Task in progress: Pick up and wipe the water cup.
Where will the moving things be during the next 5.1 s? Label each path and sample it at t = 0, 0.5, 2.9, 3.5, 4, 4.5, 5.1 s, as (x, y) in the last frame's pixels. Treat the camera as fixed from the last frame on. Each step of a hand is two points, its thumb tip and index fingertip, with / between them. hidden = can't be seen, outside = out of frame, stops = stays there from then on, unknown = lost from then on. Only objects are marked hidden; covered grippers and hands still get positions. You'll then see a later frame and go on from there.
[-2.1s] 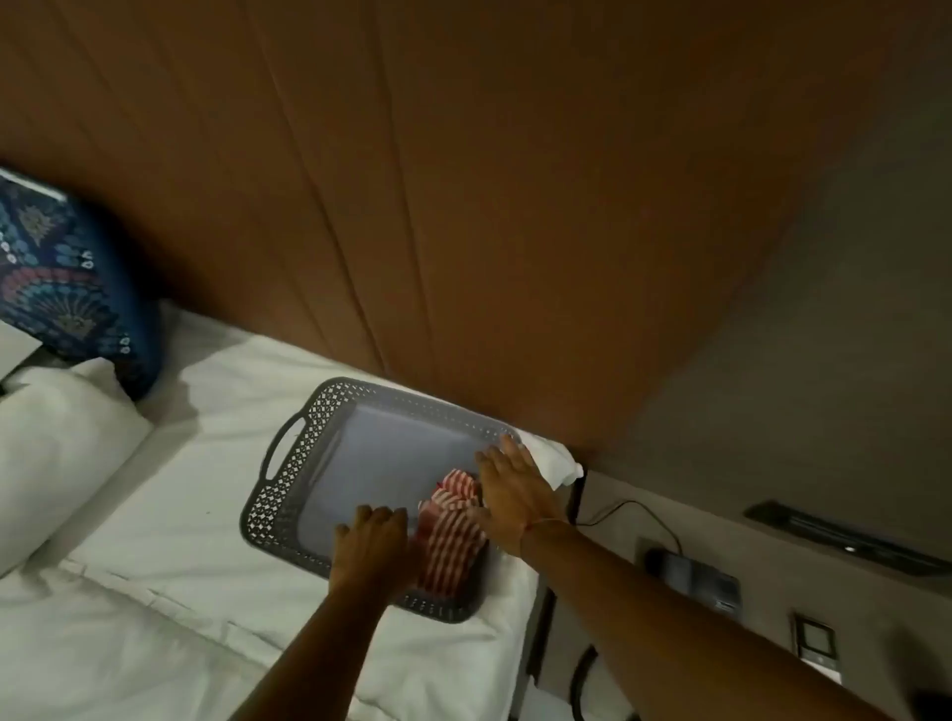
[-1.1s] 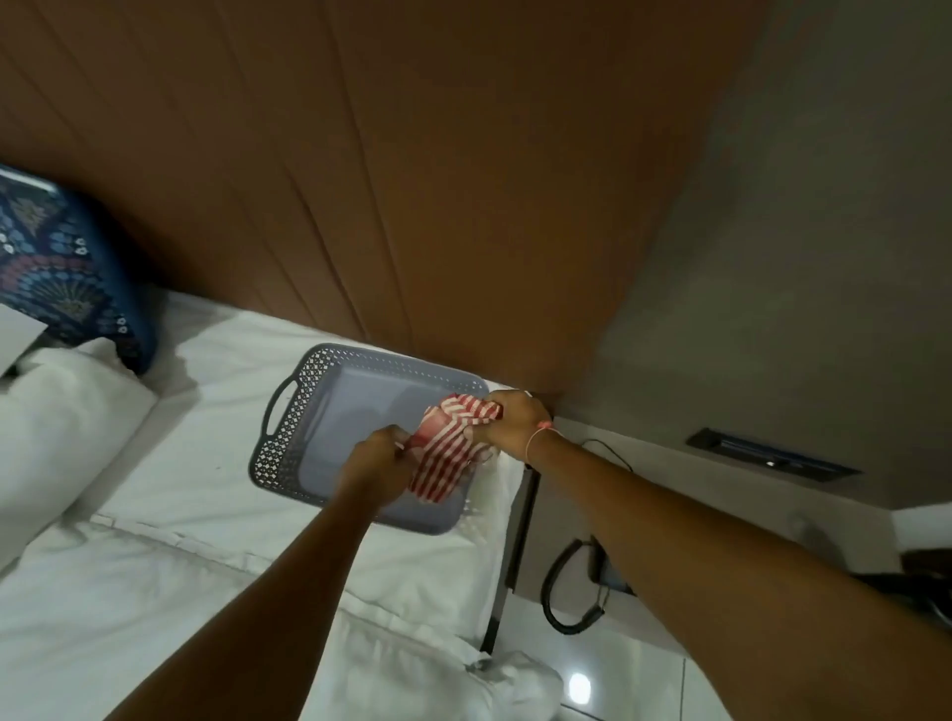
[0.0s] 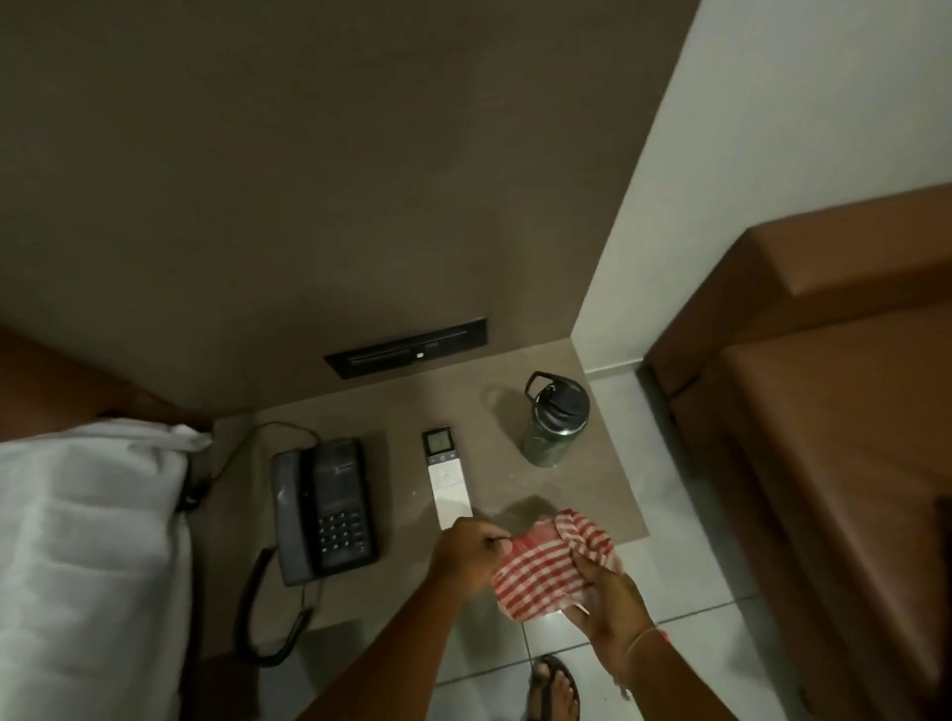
red and white checkered cloth: (547, 565) (572, 559) hidden hidden hidden hidden hidden
green water bottle with black lid: (555, 421) (548, 420) (645, 448) (618, 405) (680, 503) (604, 400) (567, 379)
left hand: (508, 542)/(511, 534) (585, 450)/(567, 393) unknown
right hand: (570, 561)/(573, 555) (592, 554)/(597, 554) unknown

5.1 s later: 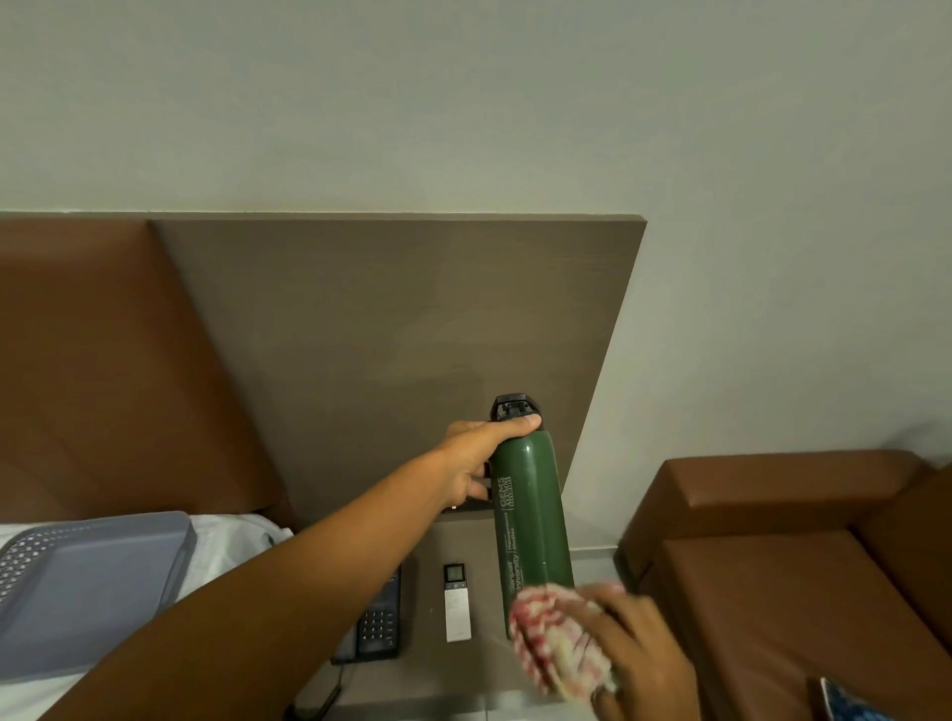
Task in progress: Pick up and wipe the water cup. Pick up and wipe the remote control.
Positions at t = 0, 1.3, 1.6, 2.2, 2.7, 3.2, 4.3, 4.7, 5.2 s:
red and white checkered cloth: (559, 639) (515, 531) (547, 627) (530, 585) (591, 633) (583, 644) (568, 662) (559, 606) (463, 483)
green water bottle with black lid: (530, 513) (512, 489) (494, 488) (502, 478) (526, 539) (532, 549) (523, 556) stops
white remote control: (457, 602) (457, 602) (457, 602) (457, 602) (457, 602) (457, 602) (458, 600) (459, 577) (465, 563)
left hand: (544, 427)/(524, 439) (524, 424)/(509, 432) (481, 400)/(492, 412) (482, 421)/(497, 421) (535, 539)/(518, 513) (541, 565)/(525, 533) (473, 609)/(445, 596) (459, 558)/(471, 571) (462, 528)/(486, 536)
right hand: (573, 662)/(551, 611) (510, 571)/(507, 512) (532, 649)/(525, 598) (522, 602)/(525, 559) (594, 632)/(598, 630) (587, 628)/(594, 631) (573, 646)/(583, 649) (556, 600)/(567, 593) (449, 516)/(453, 471)

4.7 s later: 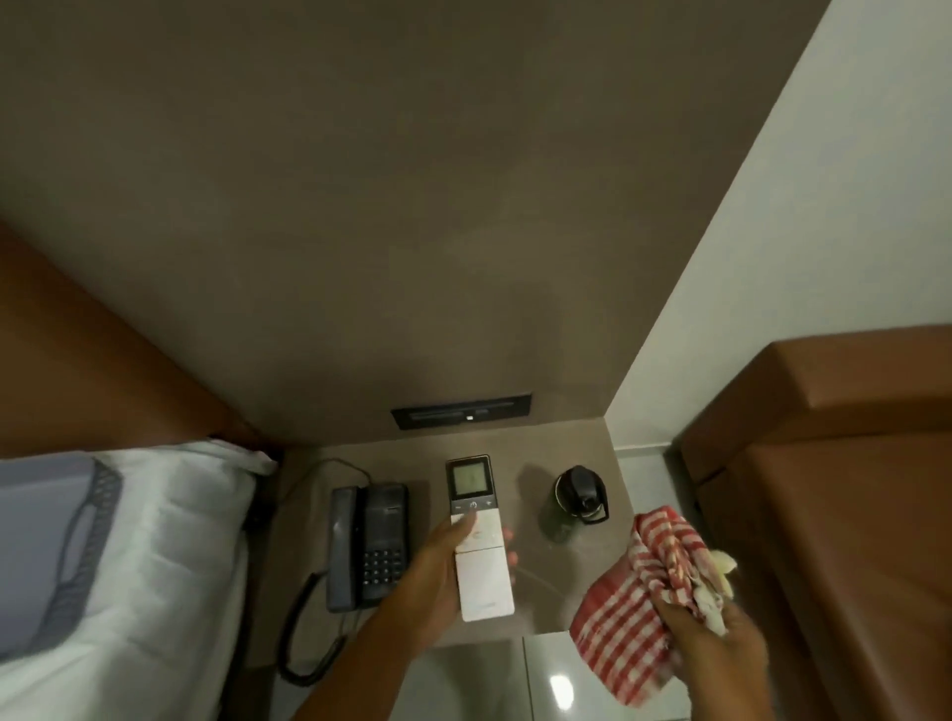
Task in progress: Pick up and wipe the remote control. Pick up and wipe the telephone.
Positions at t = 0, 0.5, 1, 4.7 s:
red and white checkered cloth: (647, 601) (468, 463) outside (382, 568)
white remote control: (479, 540) (483, 639) (414, 541) (459, 536)
left hand: (478, 516)/(497, 526) (472, 555)/(530, 559) (362, 495)/(466, 509) (326, 556)/(302, 515)
right hand: (643, 592)/(660, 576) (434, 552)/(439, 430) outside/(442, 718) (381, 582)/(382, 553)

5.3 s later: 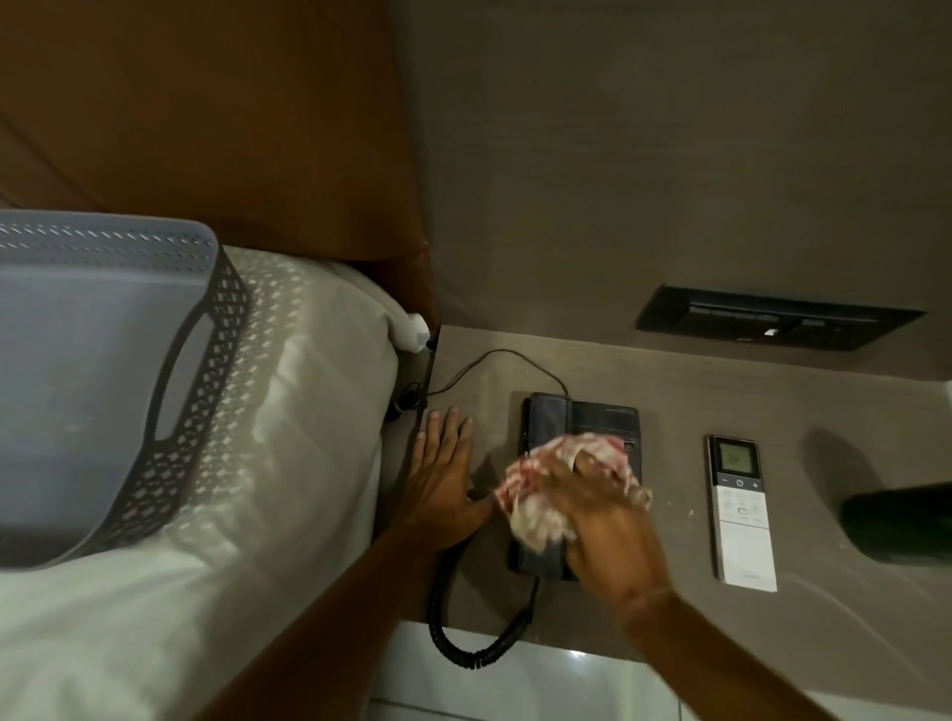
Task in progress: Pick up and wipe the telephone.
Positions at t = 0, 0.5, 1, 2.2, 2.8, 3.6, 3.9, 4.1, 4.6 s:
red and white checkered cloth: (558, 483) (578, 407) (570, 606) (562, 437) (626, 468) (626, 593) (639, 434) (617, 454) (572, 412)
right hand: (574, 549)/(537, 482) (594, 444)/(570, 380) (586, 676)/(537, 614) (568, 481)/(535, 425) (627, 517)/(590, 455) (625, 677)/(593, 588) (641, 477)/(635, 404) (616, 500)/(600, 430) (587, 447)/(564, 383)

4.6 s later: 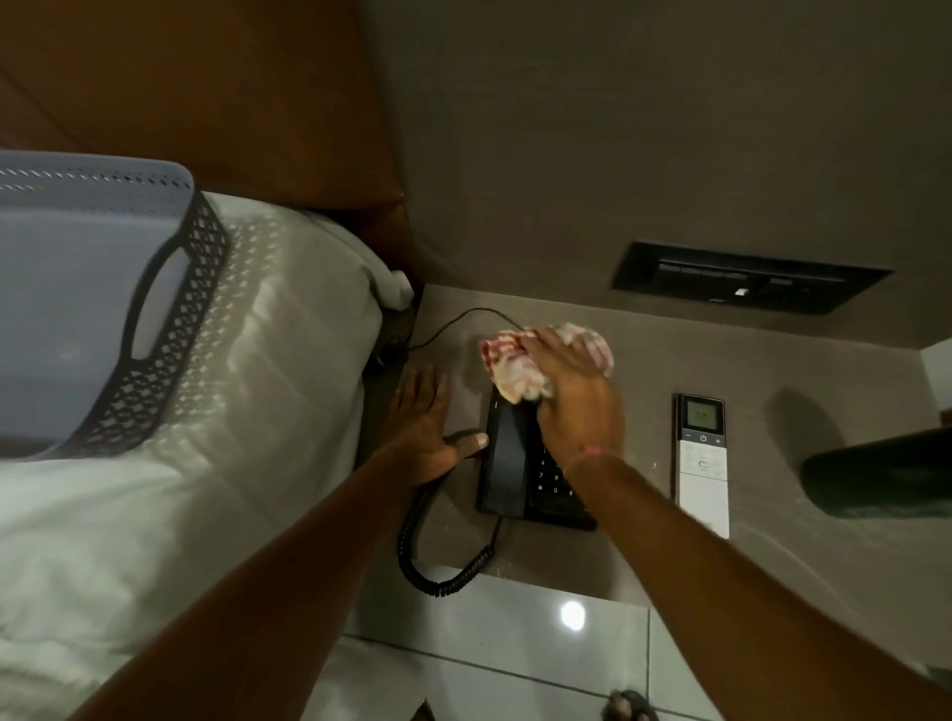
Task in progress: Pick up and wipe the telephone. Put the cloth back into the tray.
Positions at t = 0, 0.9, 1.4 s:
red and white checkered cloth: (538, 360) (496, 457) outside
left hand: (484, 435)/(443, 369) (437, 478)/(460, 458) outside
right hand: (551, 394)/(531, 330) (501, 444)/(501, 410) outside/(77, 227)

